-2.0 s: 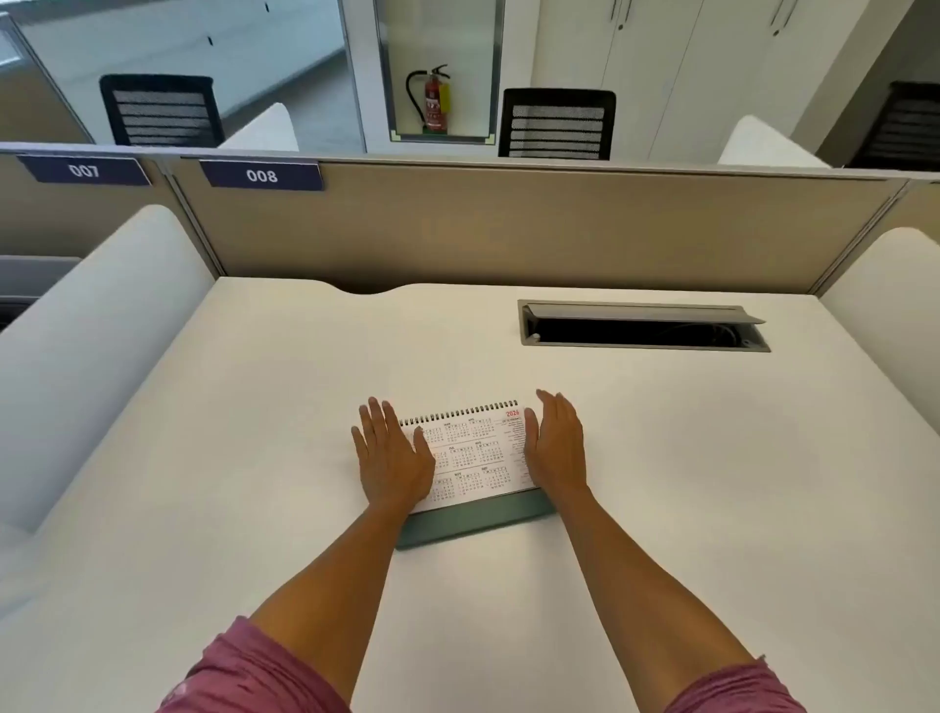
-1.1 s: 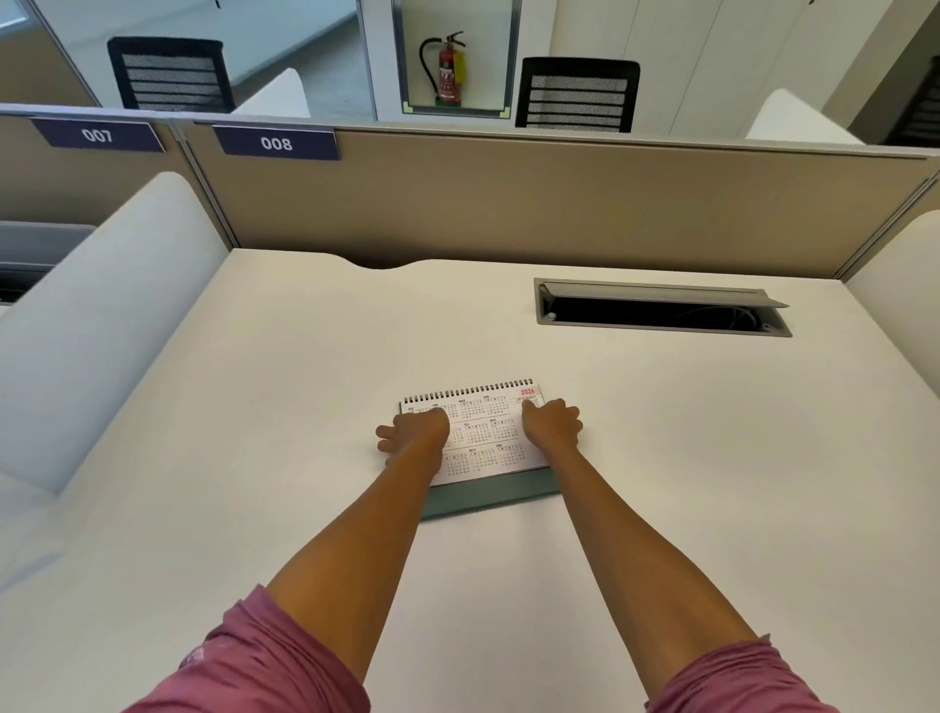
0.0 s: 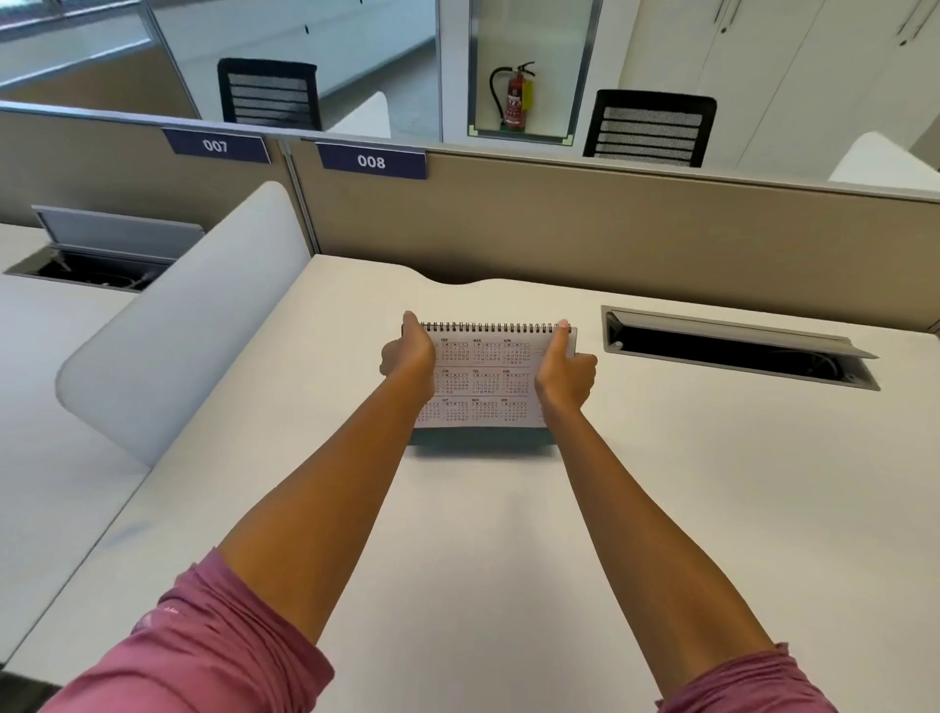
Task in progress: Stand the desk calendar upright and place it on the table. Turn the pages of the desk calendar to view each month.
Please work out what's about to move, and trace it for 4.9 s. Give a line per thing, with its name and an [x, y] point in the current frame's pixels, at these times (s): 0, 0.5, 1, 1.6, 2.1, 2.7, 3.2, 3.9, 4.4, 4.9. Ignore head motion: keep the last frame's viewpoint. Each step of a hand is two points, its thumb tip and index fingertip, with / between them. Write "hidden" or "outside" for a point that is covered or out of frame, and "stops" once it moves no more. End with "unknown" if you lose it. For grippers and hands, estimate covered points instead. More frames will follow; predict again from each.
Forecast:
spiral-bound desk calendar with green base: [486, 384] [436, 355] [376, 301] [341, 275] stops
left hand: [405, 319]/[426, 344] [356, 307]/[372, 321] [300, 273]/[316, 283] [268, 246]/[281, 257] [261, 237]/[277, 252] [274, 300]/[284, 314] [297, 342]/[287, 321] [296, 349]/[285, 324] stops
right hand: [566, 325]/[559, 358] [504, 303]/[508, 333] [435, 253]/[437, 284] [386, 243]/[399, 251] [377, 252]/[396, 247] [386, 304]/[405, 284] [389, 323]/[407, 298] [387, 322]/[409, 300] [397, 301]/[408, 302] [403, 303]/[409, 304]

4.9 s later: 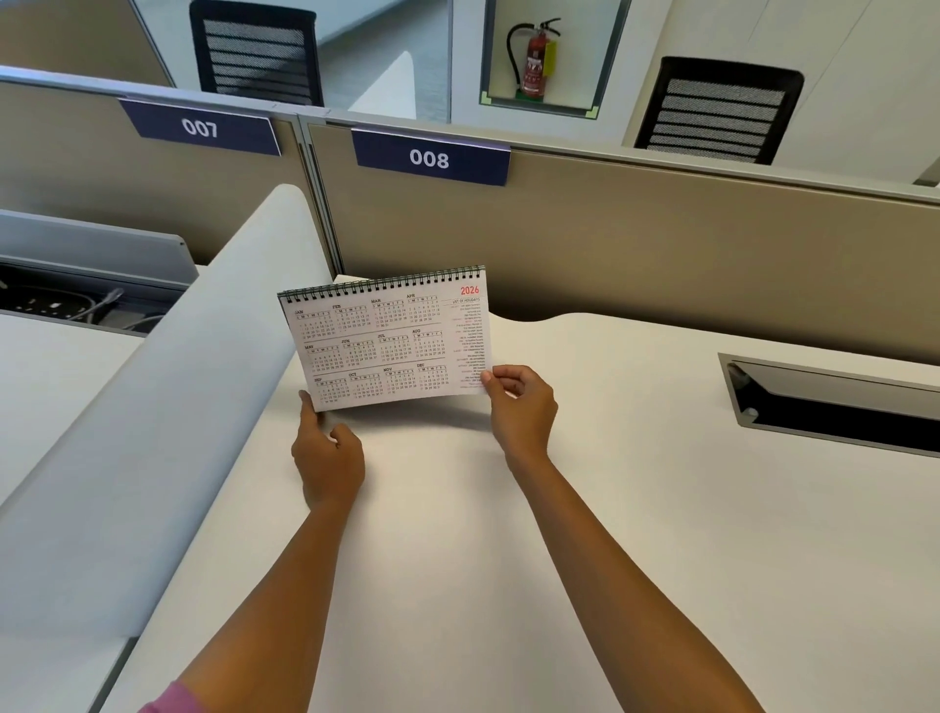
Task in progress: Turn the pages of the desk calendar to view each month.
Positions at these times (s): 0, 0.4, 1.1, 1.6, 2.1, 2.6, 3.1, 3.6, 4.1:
left hand: [332, 435]/[305, 391] [333, 438]/[326, 396] [332, 438]/[311, 388] [331, 436]/[310, 388] [329, 436]/[309, 390] stops
right hand: [487, 373]/[494, 373] [495, 341]/[472, 342] [513, 195]/[448, 216] [506, 305]/[503, 297] [452, 369]/[476, 342] [474, 361]/[488, 362] [490, 361]/[490, 354] [469, 353]/[483, 338] [461, 354]/[482, 348]

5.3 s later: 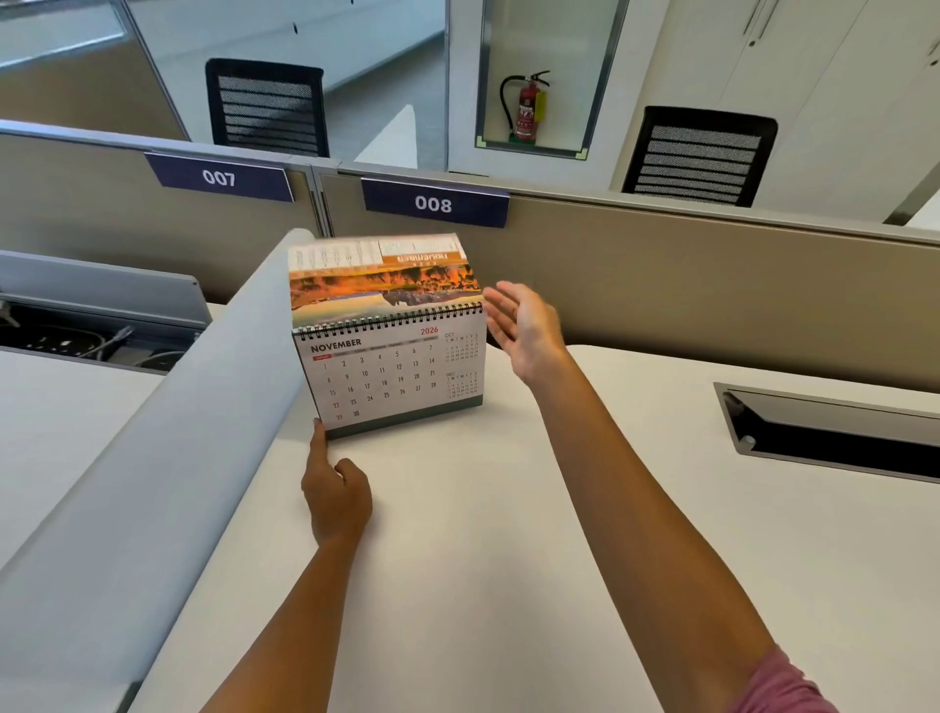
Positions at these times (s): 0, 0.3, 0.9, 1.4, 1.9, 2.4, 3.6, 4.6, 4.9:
left hand: [337, 471]/[317, 420] [338, 470]/[318, 421] [338, 470]/[317, 421] [338, 471]/[318, 422] [338, 473]/[319, 422] [333, 464]/[338, 439] [334, 468]/[320, 421] stops
right hand: [503, 289]/[491, 289] [483, 376]/[495, 359] [473, 397]/[488, 377] [479, 395]/[490, 394] [481, 387]/[489, 389] [528, 324]/[475, 350] [490, 359]/[506, 347] [474, 395]/[488, 390] [484, 387]/[480, 388]

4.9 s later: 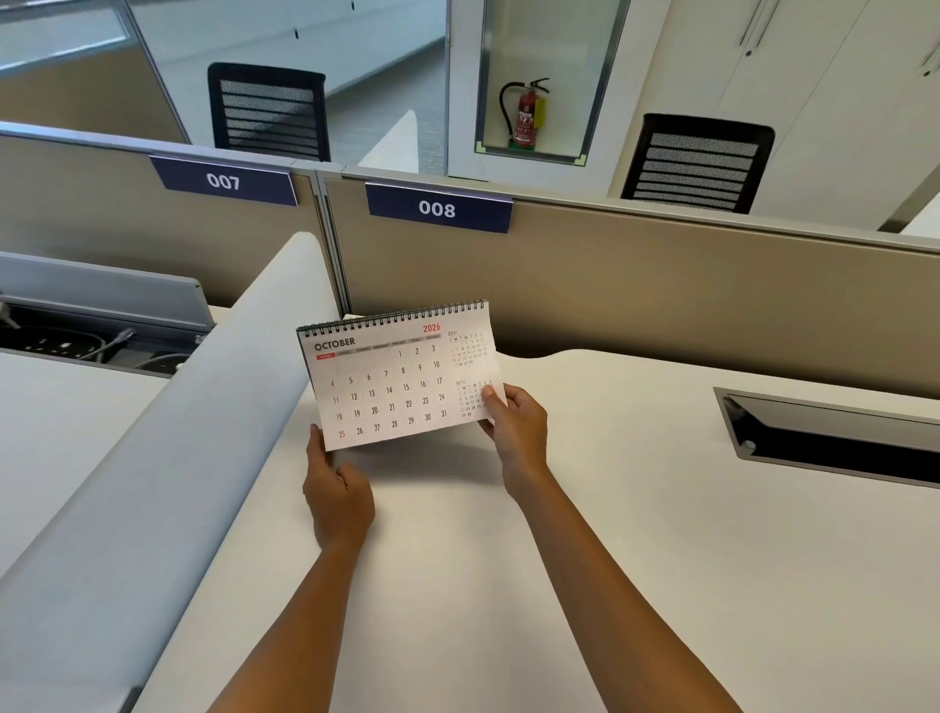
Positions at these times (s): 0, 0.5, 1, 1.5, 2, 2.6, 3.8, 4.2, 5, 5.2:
right hand: [487, 391]/[483, 392] [548, 313]/[480, 318] [519, 256]/[471, 262] [495, 328]/[492, 328] [451, 399]/[479, 371] [476, 401]/[493, 396] [495, 389]/[495, 397] [502, 346]/[471, 348] [486, 243]/[449, 257] [478, 289]/[465, 290]

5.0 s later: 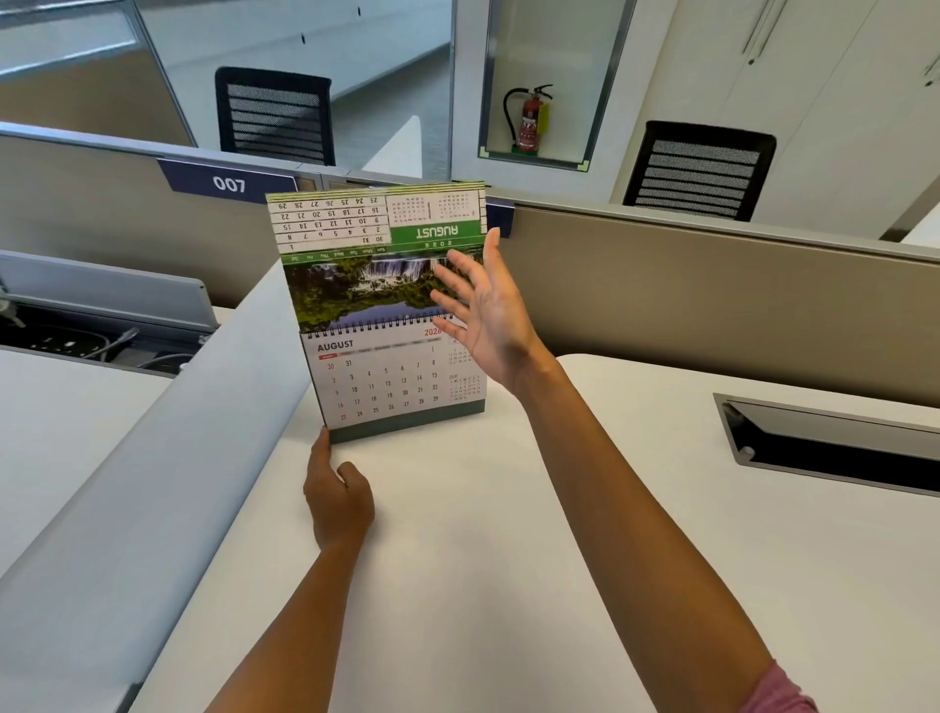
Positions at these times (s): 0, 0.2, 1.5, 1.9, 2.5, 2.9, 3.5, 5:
right hand: [487, 248]/[450, 261] [479, 293]/[466, 294] [476, 409]/[491, 409] [484, 412]/[489, 411] [492, 410]/[493, 411] [496, 406]/[485, 409] [502, 359]/[469, 362] [479, 378]/[491, 367]

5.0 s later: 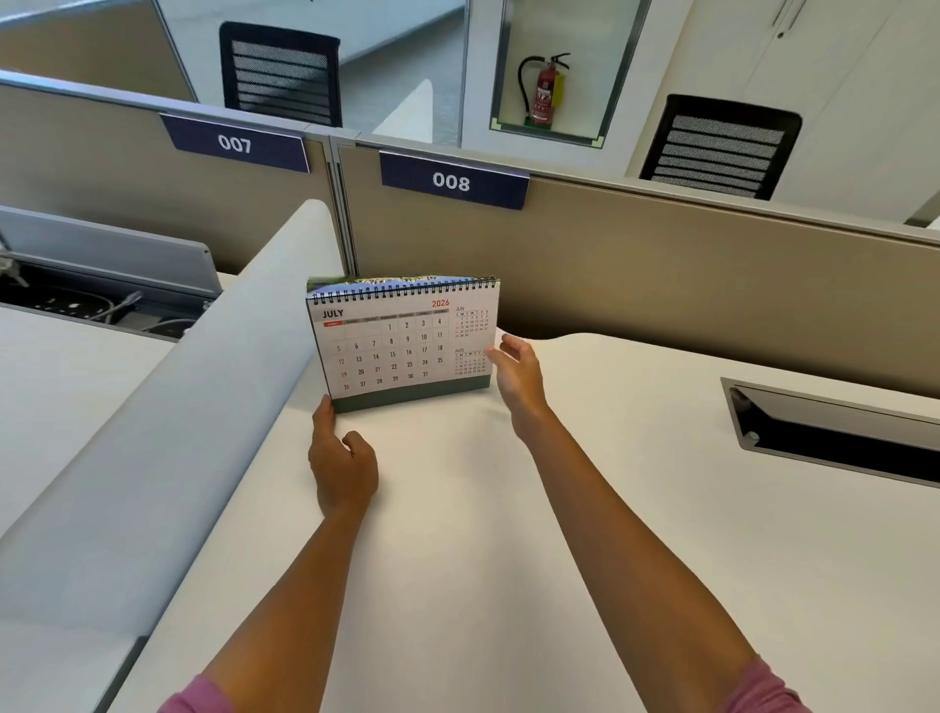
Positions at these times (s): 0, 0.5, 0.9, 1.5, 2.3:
right hand: [487, 352]/[499, 342] [480, 370]/[493, 369] [485, 372]/[480, 389] [526, 316]/[485, 314] [523, 238]/[482, 248]

